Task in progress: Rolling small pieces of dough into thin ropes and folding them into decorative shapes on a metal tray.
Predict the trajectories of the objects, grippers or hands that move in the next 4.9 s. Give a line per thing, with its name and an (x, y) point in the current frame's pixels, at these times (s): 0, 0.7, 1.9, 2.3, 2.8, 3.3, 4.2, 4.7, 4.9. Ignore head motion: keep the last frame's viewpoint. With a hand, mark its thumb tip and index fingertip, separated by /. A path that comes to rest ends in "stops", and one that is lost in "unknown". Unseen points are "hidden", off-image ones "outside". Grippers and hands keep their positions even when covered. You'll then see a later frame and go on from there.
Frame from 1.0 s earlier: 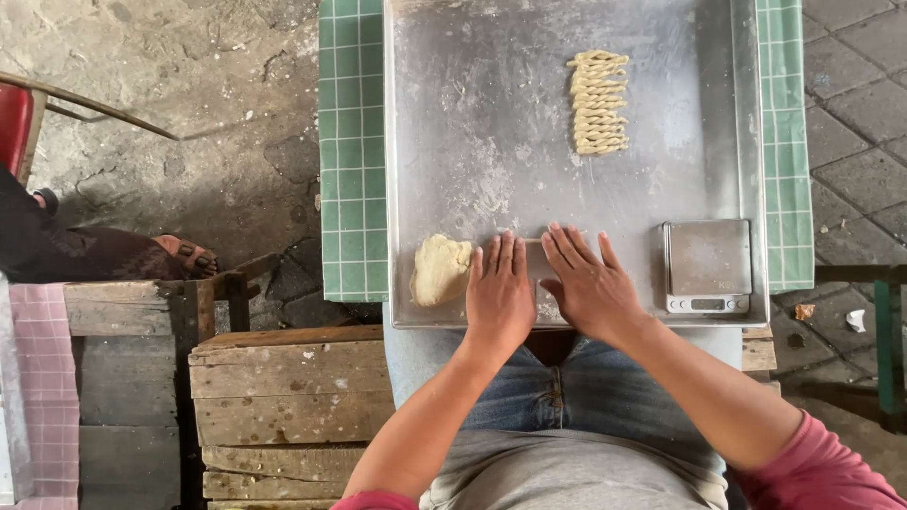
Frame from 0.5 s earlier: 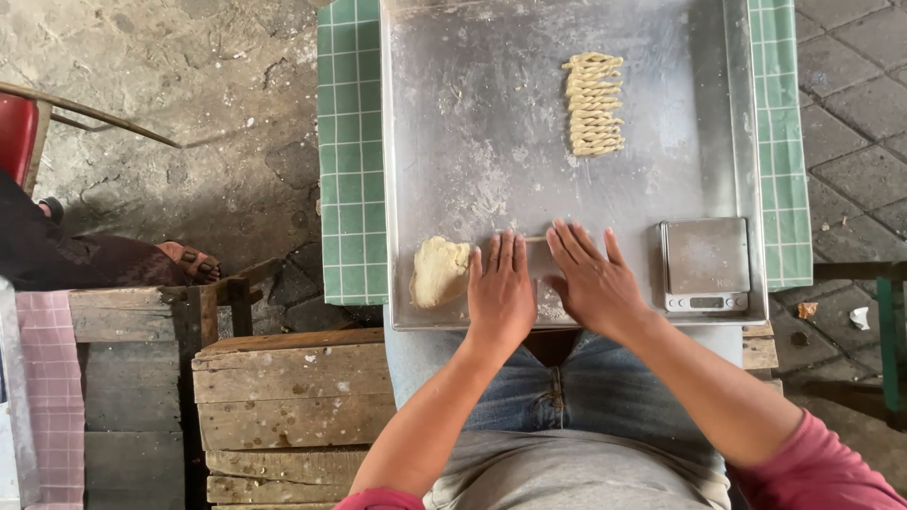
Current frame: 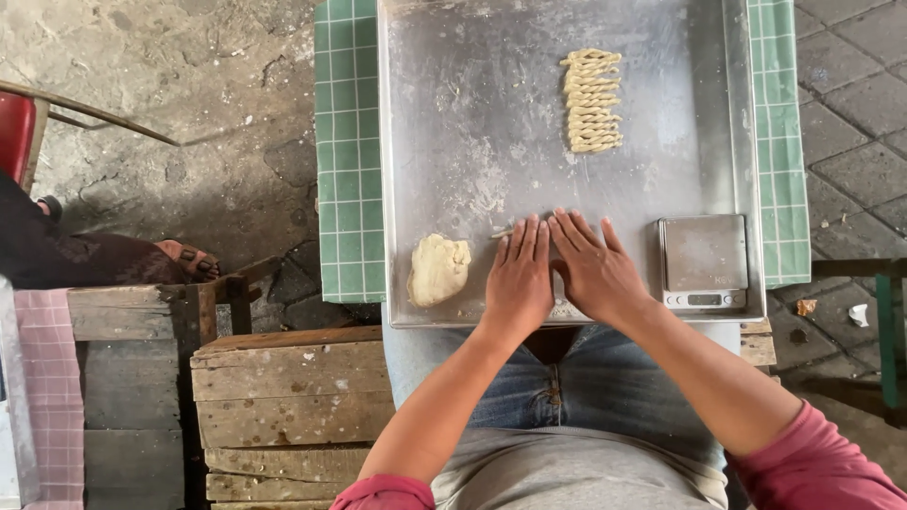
thin dough rope: (548, 227) (549, 225) (529, 219) (534, 222) (543, 221) (551, 220) (546, 231) (544, 244) (545, 244)
left hand: (545, 275)/(543, 228) (545, 272)/(537, 228) (521, 268)/(517, 226) (515, 263)/(514, 225) (543, 255)/(541, 216) (549, 267)/(538, 221) (527, 256)/(526, 255) (536, 272)/(537, 263) (541, 276)/(542, 268)
right hand: (555, 267)/(553, 224) (561, 266)/(565, 223) (544, 256)/(541, 214) (552, 266)/(553, 218) (556, 257)/(560, 212) (561, 268)/(564, 222) (566, 255)/(566, 249) (553, 258)/(547, 253) (544, 266)/(545, 256)

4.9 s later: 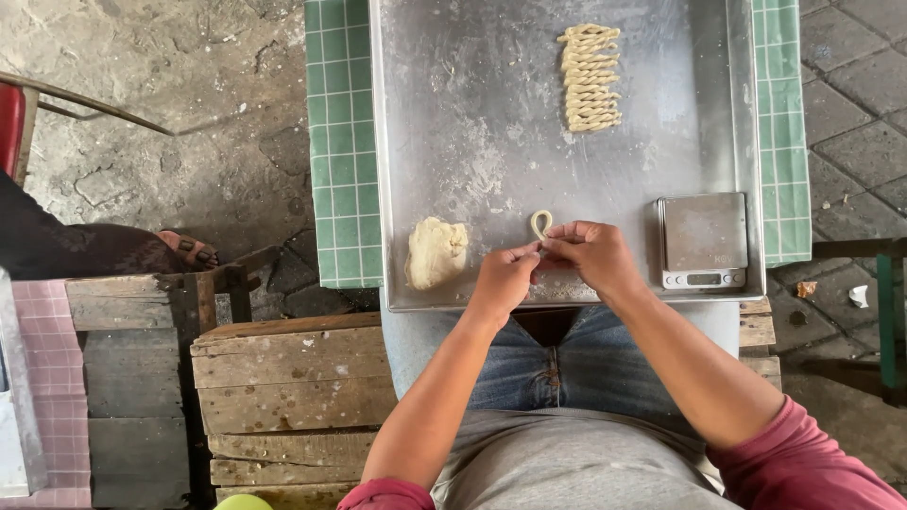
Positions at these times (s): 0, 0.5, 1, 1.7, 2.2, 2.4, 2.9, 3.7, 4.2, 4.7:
thin dough rope: (541, 227) (549, 234) (543, 245) (542, 252) (543, 259) (543, 260) (563, 216) (601, 127) (602, 129) (606, 134)
left hand: (538, 259)/(539, 251) (536, 221)/(547, 215) (519, 252)/(524, 255) (526, 259)/(526, 253) (524, 265)/(521, 263) (522, 266)/(522, 262) (542, 219)/(543, 220) (577, 138)/(578, 135) (574, 138)/(572, 120) (514, 186)/(514, 159)
right hand: (541, 249)/(542, 239) (549, 256)/(558, 245) (553, 259)/(558, 245) (560, 250)/(553, 250) (556, 266)/(554, 256) (559, 263)/(557, 258) (582, 223)/(576, 219) (624, 126)/(623, 125) (632, 125)/(628, 125) (552, 278)/(562, 271)

